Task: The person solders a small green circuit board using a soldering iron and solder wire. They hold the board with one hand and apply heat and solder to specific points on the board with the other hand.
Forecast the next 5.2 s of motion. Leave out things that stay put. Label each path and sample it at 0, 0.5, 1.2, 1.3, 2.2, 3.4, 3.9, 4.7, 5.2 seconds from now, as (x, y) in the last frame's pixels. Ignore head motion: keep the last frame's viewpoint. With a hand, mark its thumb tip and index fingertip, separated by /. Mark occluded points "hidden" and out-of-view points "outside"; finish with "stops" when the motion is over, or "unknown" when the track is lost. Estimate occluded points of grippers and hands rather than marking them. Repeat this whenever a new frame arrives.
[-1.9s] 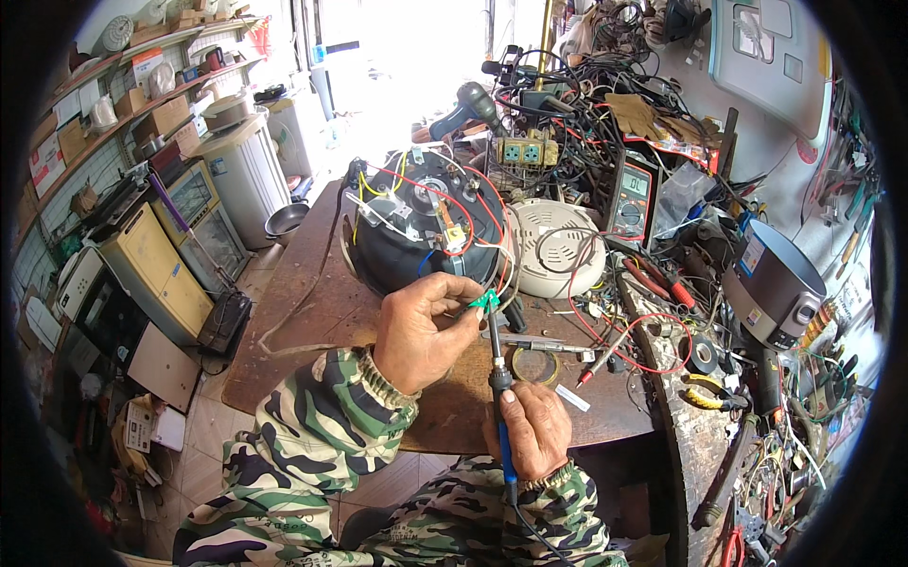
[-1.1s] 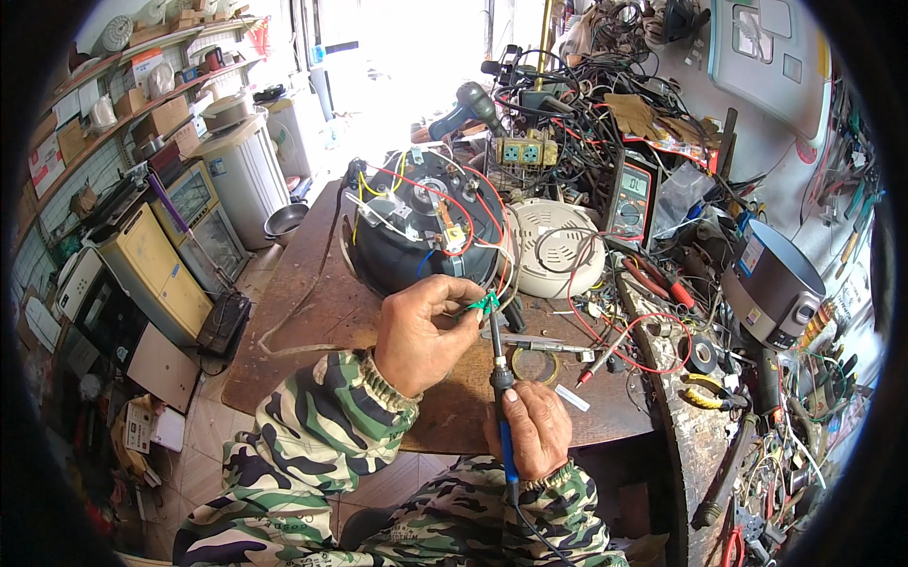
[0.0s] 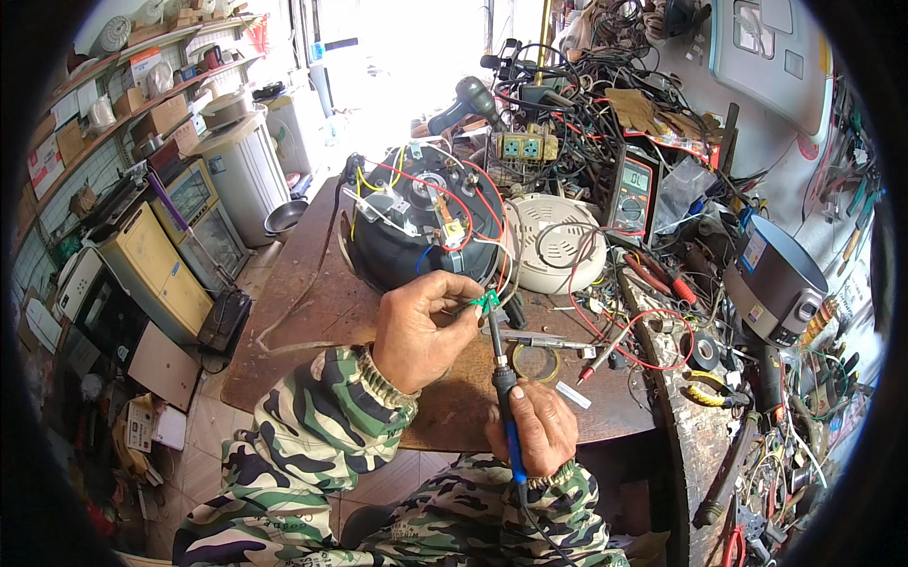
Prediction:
small green circuit board: (484, 301) (483, 297) (476, 298) (473, 298) (475, 297) (476, 304) (473, 302) (464, 297) (467, 295)
blue-handled soldering iron: (506, 397) (503, 395) (508, 396) (507, 396) (600, 325) (576, 303) (579, 304) (561, 358) (524, 373)
right hand: (499, 407)/(516, 387) (500, 402)/(509, 387) (498, 406)/(502, 390) (496, 405)/(501, 389) (624, 319)/(603, 311) (589, 282)/(578, 295) (591, 289)/(591, 294) (544, 364)/(556, 336) (506, 384)/(527, 361)

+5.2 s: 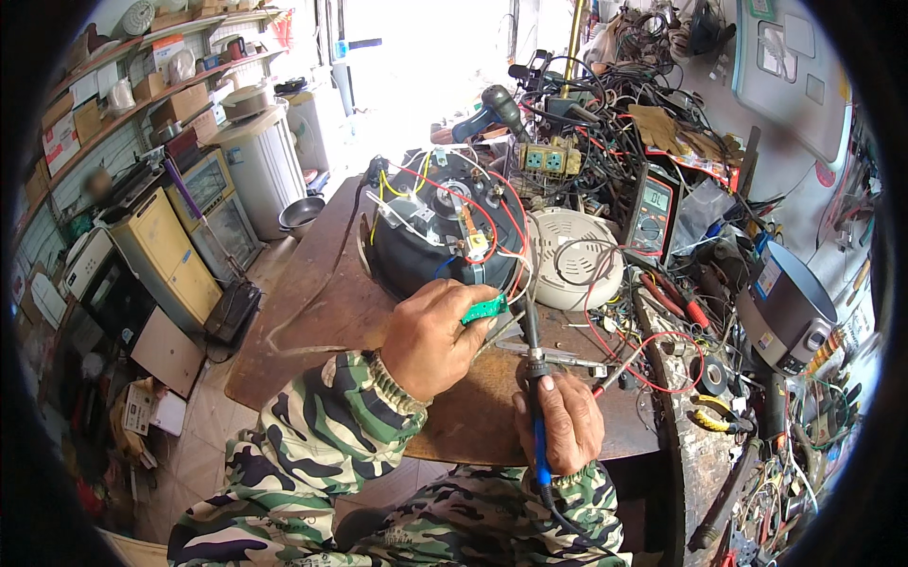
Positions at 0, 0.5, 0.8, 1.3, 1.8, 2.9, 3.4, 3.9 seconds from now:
blue-handled soldering iron: (536, 390) (525, 398) (530, 395) (531, 384) (537, 397) (546, 395) (520, 402) (520, 402)
right hand: (517, 400)/(540, 379) (516, 403)/(533, 382) (524, 401)/(539, 381) (530, 387)/(537, 368) (534, 413)/(545, 395) (542, 407)/(551, 391) (519, 412)/(525, 395) (520, 412)/(526, 396)

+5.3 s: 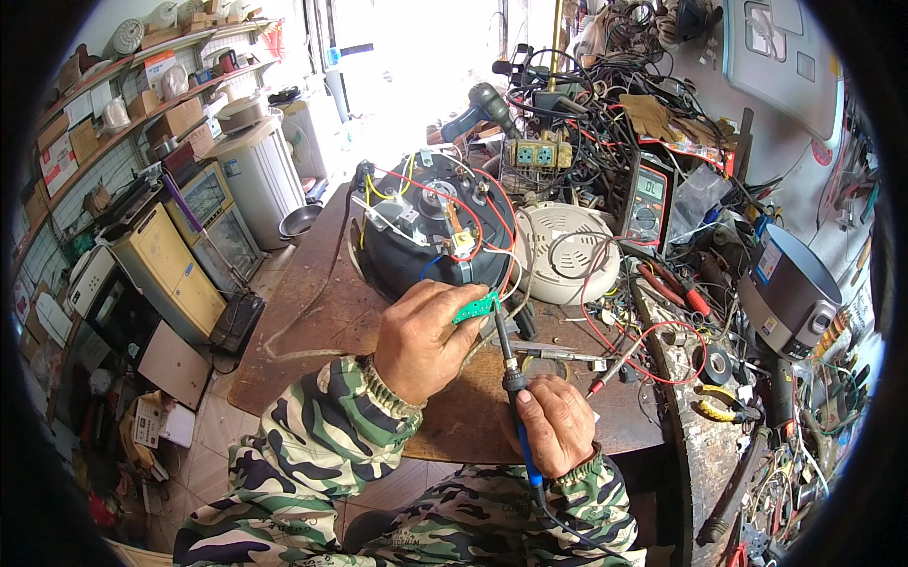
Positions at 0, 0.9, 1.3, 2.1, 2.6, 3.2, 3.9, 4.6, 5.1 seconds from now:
small green circuit board: (477, 308) (476, 307) (477, 309) (471, 314) (470, 315) (471, 313) (473, 310) (481, 315) (492, 331)
blue-handled soldering iron: (516, 397) (517, 396) (517, 396) (518, 398) (518, 399) (519, 399) (520, 399) (552, 393) (552, 348)
left hand: (479, 318)/(481, 288) (478, 319)/(483, 290) (477, 321)/(483, 289) (484, 318)/(480, 294) (484, 320)/(477, 300) (482, 321)/(476, 299) (483, 325)/(485, 294) (481, 325)/(484, 303) (485, 331)/(506, 309)

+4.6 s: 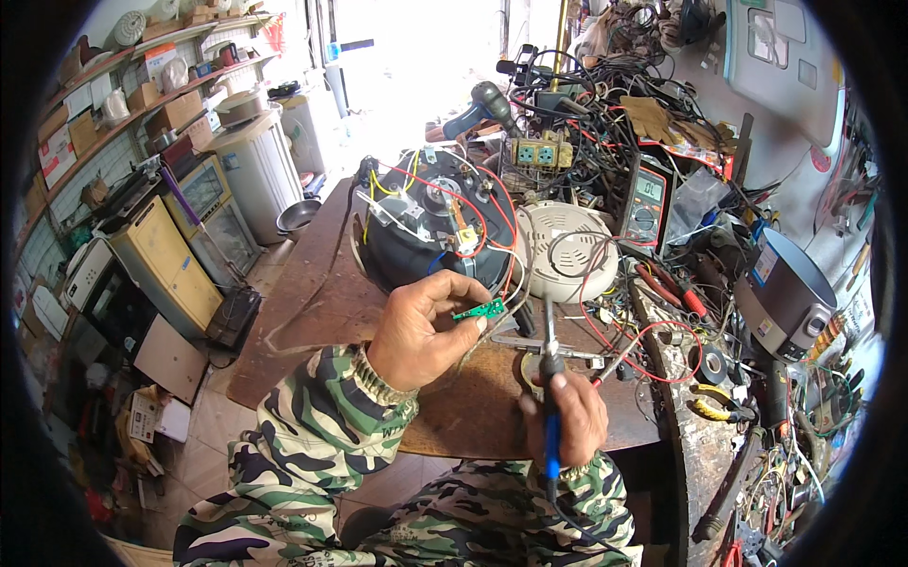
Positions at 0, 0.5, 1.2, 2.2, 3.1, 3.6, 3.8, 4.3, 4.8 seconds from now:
small green circuit board: (481, 310) (493, 326) (515, 311) (502, 316) (490, 322) (496, 318) stops
blue-handled soldering iron: (550, 388) (551, 343) (548, 348) (551, 375) (566, 390) (555, 397) (555, 402) (542, 411) (535, 408)
left hand: (481, 321)/(484, 299) (485, 326)/(506, 305) (504, 306)/(529, 287) (487, 300)/(501, 286) (483, 333)/(469, 315) (490, 342)/(490, 306) (482, 338)/(486, 309) (489, 328)/(493, 305) (489, 323)/(492, 311)
right hand: (530, 394)/(553, 371) (501, 342)/(547, 315) (512, 344)/(540, 326) (510, 394)/(546, 351) (553, 409)/(591, 365) (543, 411)/(573, 387) (547, 415)/(570, 394) (531, 423)/(554, 401) (521, 418)/(548, 398)

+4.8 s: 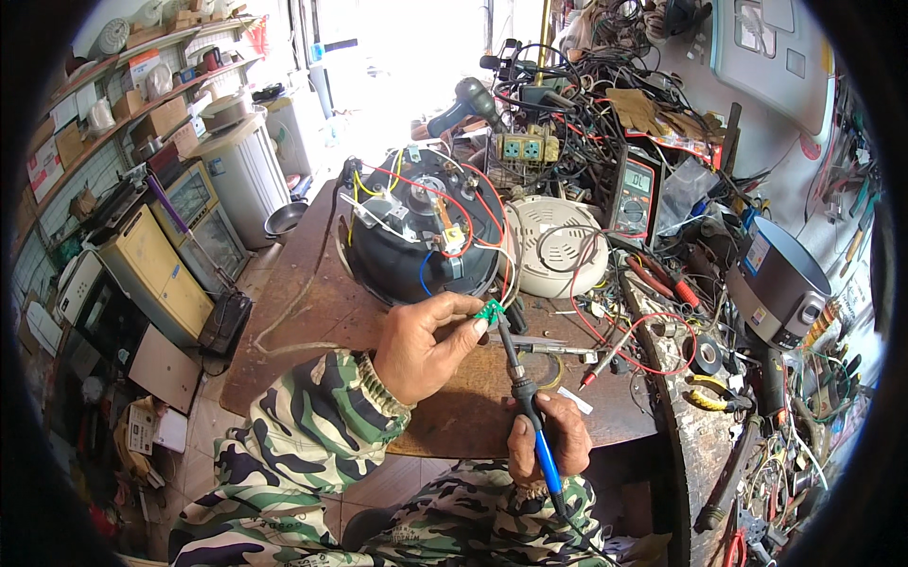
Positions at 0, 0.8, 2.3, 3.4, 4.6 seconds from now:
blue-handled soldering iron: (529, 407) (526, 407) (525, 408) (518, 404) (556, 385)
right hand: (515, 418)/(542, 396) (522, 414)/(539, 393) (516, 415)/(535, 395) (508, 413)/(528, 395) (559, 391)/(555, 370)

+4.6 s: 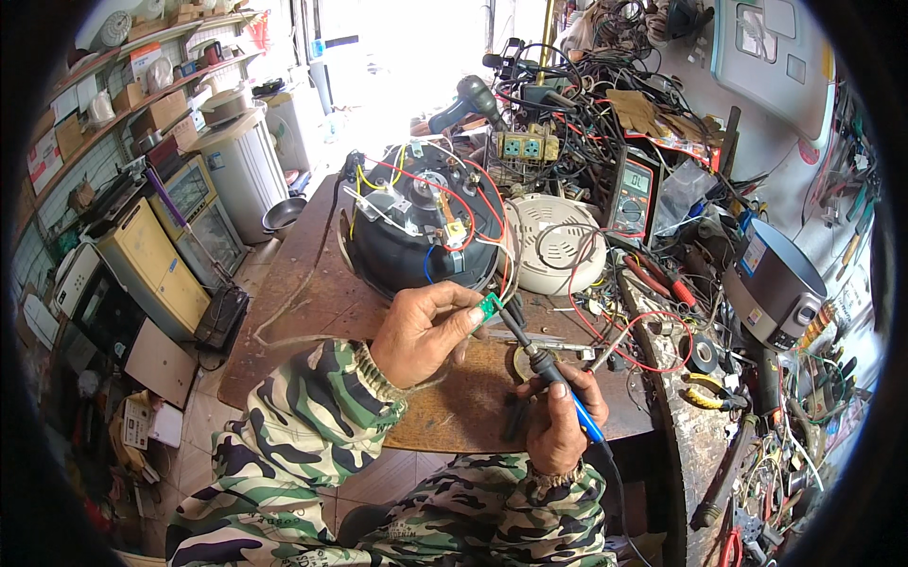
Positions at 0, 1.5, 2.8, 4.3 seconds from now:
left hand: (480, 311)/(484, 311) (481, 315)/(482, 306) (481, 313)/(481, 307) (466, 328)/(474, 320)
right hand: (557, 386)/(553, 365) (562, 389)/(560, 367) (554, 391)/(558, 369) (573, 399)/(569, 381)

